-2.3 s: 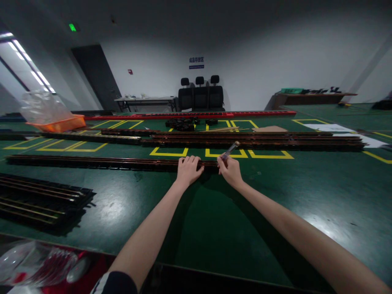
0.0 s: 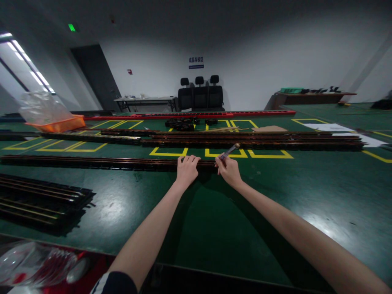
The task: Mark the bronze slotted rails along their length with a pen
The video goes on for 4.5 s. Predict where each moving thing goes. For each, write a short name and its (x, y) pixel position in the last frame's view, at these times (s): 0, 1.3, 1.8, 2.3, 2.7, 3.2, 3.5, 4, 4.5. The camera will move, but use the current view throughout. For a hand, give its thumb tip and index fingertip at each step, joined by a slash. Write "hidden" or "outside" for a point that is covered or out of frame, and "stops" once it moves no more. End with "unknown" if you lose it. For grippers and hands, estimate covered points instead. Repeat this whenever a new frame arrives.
left hand: (194, 164)/(201, 159) (193, 165)/(200, 160) (192, 165)/(200, 160) (196, 164)/(201, 160) (203, 167)/(201, 160) stops

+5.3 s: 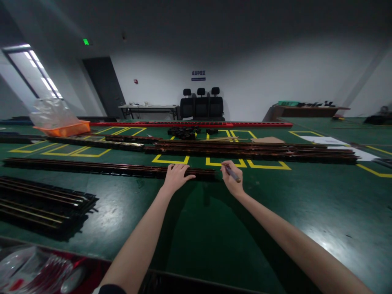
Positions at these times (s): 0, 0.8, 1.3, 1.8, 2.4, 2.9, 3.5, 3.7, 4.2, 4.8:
long bronze slotted rail: (111, 169) (112, 169) (121, 169) (126, 169) (136, 170) (136, 171) (149, 170) (149, 170) (158, 171) (163, 171)
gray marking pen: (232, 172) (219, 181) (216, 182) (217, 181) (216, 183) (214, 181) (216, 181) stops
right hand: (222, 165)/(221, 167) (210, 175)/(213, 175) (218, 175)/(215, 174) (215, 176)/(215, 174) (221, 174)/(214, 175) (212, 175)/(213, 173) (214, 175)/(214, 173) (215, 175)/(214, 172) (221, 176)/(216, 172) (218, 176)/(215, 172)

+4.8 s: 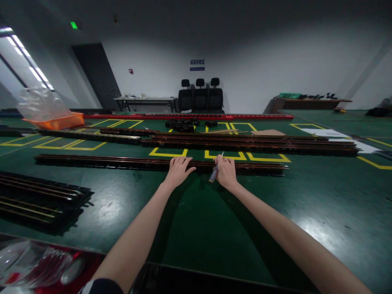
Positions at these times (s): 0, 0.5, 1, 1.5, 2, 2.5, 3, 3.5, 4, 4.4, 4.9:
long bronze slotted rail: (160, 164) (167, 164) (178, 165) (179, 165) (187, 165) (187, 165) (190, 165) (191, 166) (190, 166) (200, 167) (205, 168)
right hand: (217, 168)/(214, 165) (213, 167)/(214, 165) (223, 167)/(217, 164) (213, 167)/(215, 164) (218, 169)/(214, 166) (218, 169)/(217, 163) (218, 168)/(216, 164) (210, 170)/(214, 166) (209, 167)/(213, 166) (216, 167)/(213, 165) (212, 169)/(213, 166)

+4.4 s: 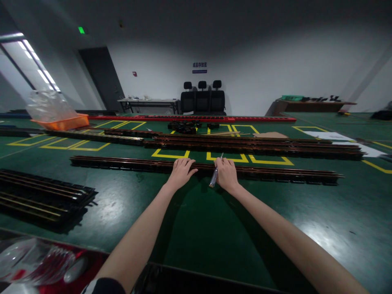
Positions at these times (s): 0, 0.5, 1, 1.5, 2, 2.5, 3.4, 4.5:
long bronze slotted rail: (202, 169) (206, 169) (214, 169) (217, 170) (217, 170) (220, 169) (228, 170) (229, 171)
right hand: (218, 169)/(215, 167) (214, 170)/(215, 168) (217, 170)/(214, 168) (219, 167)/(219, 166) (213, 169)/(217, 168) (211, 169)/(217, 166) (213, 168)/(215, 168) (209, 168)/(217, 166)

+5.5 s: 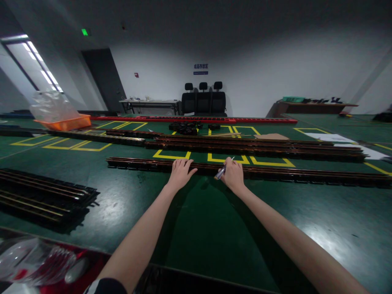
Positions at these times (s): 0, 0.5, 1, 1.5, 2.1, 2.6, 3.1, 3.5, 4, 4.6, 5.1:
long bronze slotted rail: (247, 172) (251, 176) (264, 177) (265, 177) (275, 178) (281, 177) (292, 179) (292, 179) (303, 179) (307, 180) (315, 181)
gray marking pen: (222, 172) (223, 176) (232, 178) (229, 181) (232, 176) (230, 179) (233, 178) (229, 180) (230, 177) (227, 179) (228, 180)
right hand: (221, 169)/(222, 167) (223, 172)/(224, 169) (239, 175)/(234, 170) (227, 173)/(228, 172) (237, 175)/(234, 169) (228, 175)/(230, 171) (235, 173)/(234, 170) (227, 173)/(229, 171) (235, 175)/(231, 170) (226, 173)/(228, 170) (226, 174)/(227, 172)

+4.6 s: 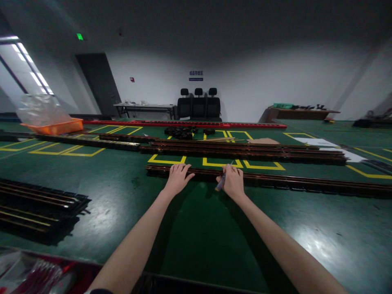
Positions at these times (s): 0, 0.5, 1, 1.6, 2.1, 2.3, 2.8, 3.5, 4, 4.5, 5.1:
long bronze slotted rail: (295, 182) (302, 183) (306, 183) (312, 183) (316, 184) (317, 184) (317, 185) (311, 184) (312, 184) stops
right hand: (220, 176)/(223, 174) (220, 177)/(221, 175) (220, 176)/(223, 173) (225, 176)/(225, 174) (230, 177)/(227, 173) (223, 177)/(223, 175) (220, 176)/(222, 174) (220, 177)/(218, 174) (222, 177)/(220, 173) (223, 177)/(218, 174) (226, 179)/(222, 174)

